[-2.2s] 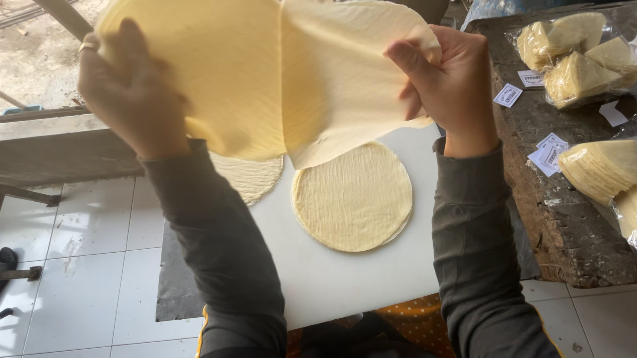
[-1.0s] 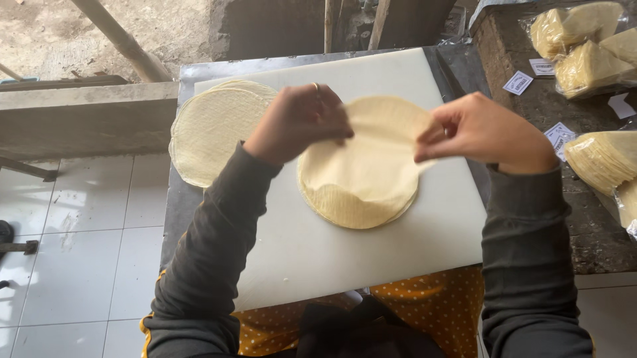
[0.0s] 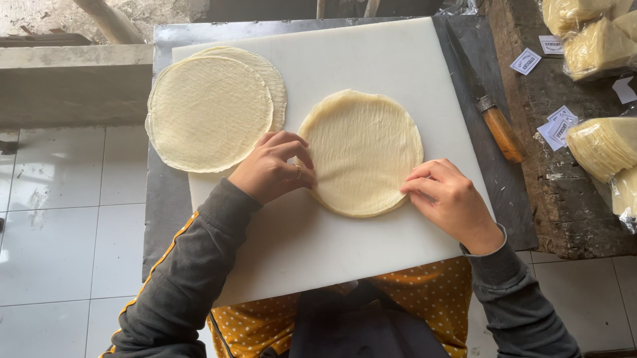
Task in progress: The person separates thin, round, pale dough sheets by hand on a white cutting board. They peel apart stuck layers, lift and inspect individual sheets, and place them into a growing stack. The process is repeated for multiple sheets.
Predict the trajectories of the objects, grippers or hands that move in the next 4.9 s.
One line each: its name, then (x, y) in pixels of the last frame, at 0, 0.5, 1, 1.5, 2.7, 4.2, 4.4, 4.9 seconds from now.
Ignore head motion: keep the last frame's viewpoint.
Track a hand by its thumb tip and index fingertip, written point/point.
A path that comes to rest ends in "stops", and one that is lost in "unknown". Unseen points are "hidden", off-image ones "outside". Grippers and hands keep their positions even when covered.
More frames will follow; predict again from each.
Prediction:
stuck-together round dough sheets: (210, 113) (210, 113) (198, 116) (204, 119) (208, 119) (217, 113) (221, 115) (233, 124)
left hand: (311, 187)/(311, 184) (327, 176)/(321, 139) (263, 128)/(259, 129) (262, 127)/(270, 126) (258, 127)/(257, 126) (247, 121)/(242, 121) (233, 123)/(245, 111) (232, 127)/(241, 103)
right hand: (410, 193)/(406, 189) (360, 183)/(357, 135) (291, 112)/(291, 116) (274, 113)/(269, 115) (272, 126)/(269, 113) (270, 126)/(266, 118) (276, 121)/(261, 105) (275, 127)/(263, 109)

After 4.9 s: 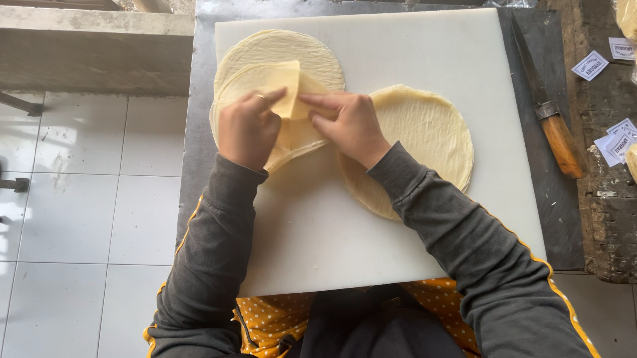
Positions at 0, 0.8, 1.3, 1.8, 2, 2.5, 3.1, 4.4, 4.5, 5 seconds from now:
thin round pale dough sheet: (269, 107) (270, 117) (282, 131) (271, 122) (279, 126) (289, 143) (270, 118) (243, 197) (263, 220) (398, 160)
stuck-together round dough sheets: (281, 113) (301, 128) (308, 135) (312, 128) (306, 122) (318, 144) (349, 106) (295, 97) (282, 102) (282, 102)
left hand: (269, 112)/(281, 86) (273, 97)/(249, 85) (278, 99)/(261, 71) (256, 82)/(240, 65) (259, 87)/(253, 81) (296, 115)/(284, 106) (235, 74)/(234, 74) (238, 153)/(246, 139) (276, 178)/(284, 159) (347, 168)/(345, 145)
right hand: (314, 116)/(304, 95) (316, 106)/(311, 98) (311, 113)/(316, 103) (332, 100)/(325, 88) (325, 111)/(320, 104) (317, 121)/(307, 111) (389, 55)/(383, 54) (310, 83)/(314, 43) (324, 126)/(311, 63) (469, 162)/(459, 150)

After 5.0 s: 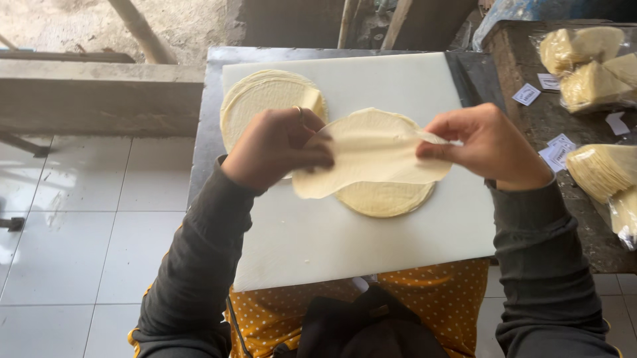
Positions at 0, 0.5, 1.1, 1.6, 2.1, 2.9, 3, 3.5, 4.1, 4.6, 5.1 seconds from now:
thin round pale dough sheet: (370, 154) (398, 111) (392, 153) (389, 155) (390, 158) (388, 156) (386, 157) (387, 163) stops
left hand: (327, 156)/(326, 140) (352, 139)/(351, 135) (341, 180)/(343, 176) (339, 185)/(340, 182) (352, 186)/(348, 169) (366, 190)/(374, 150) (367, 191)/(373, 147) (348, 155)/(340, 133) (314, 126)/(309, 126) (319, 126)/(305, 122) (292, 113)/(295, 115)
right hand: (427, 154)/(420, 147) (436, 140)/(437, 132) (429, 195)/(426, 188) (426, 199)/(423, 192) (418, 215)/(424, 200) (408, 114)/(415, 110) (405, 110)/(413, 99) (363, 162)/(371, 112) (319, 101)/(325, 98) (318, 97)/(313, 89) (307, 120)/(310, 118)

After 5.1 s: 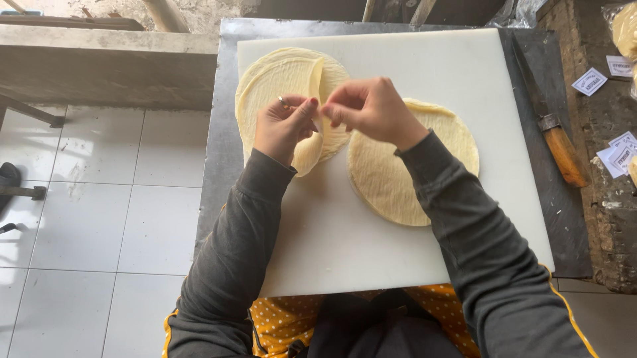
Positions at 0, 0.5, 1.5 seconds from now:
stuck-together round dough sheets: (284, 114) (291, 107) (295, 106)
left hand: (310, 102)/(313, 103) (327, 130)/(317, 130) (327, 123)/(323, 119)
right hand: (328, 110)/(330, 108) (341, 119)/(334, 109) (337, 125)/(352, 94)

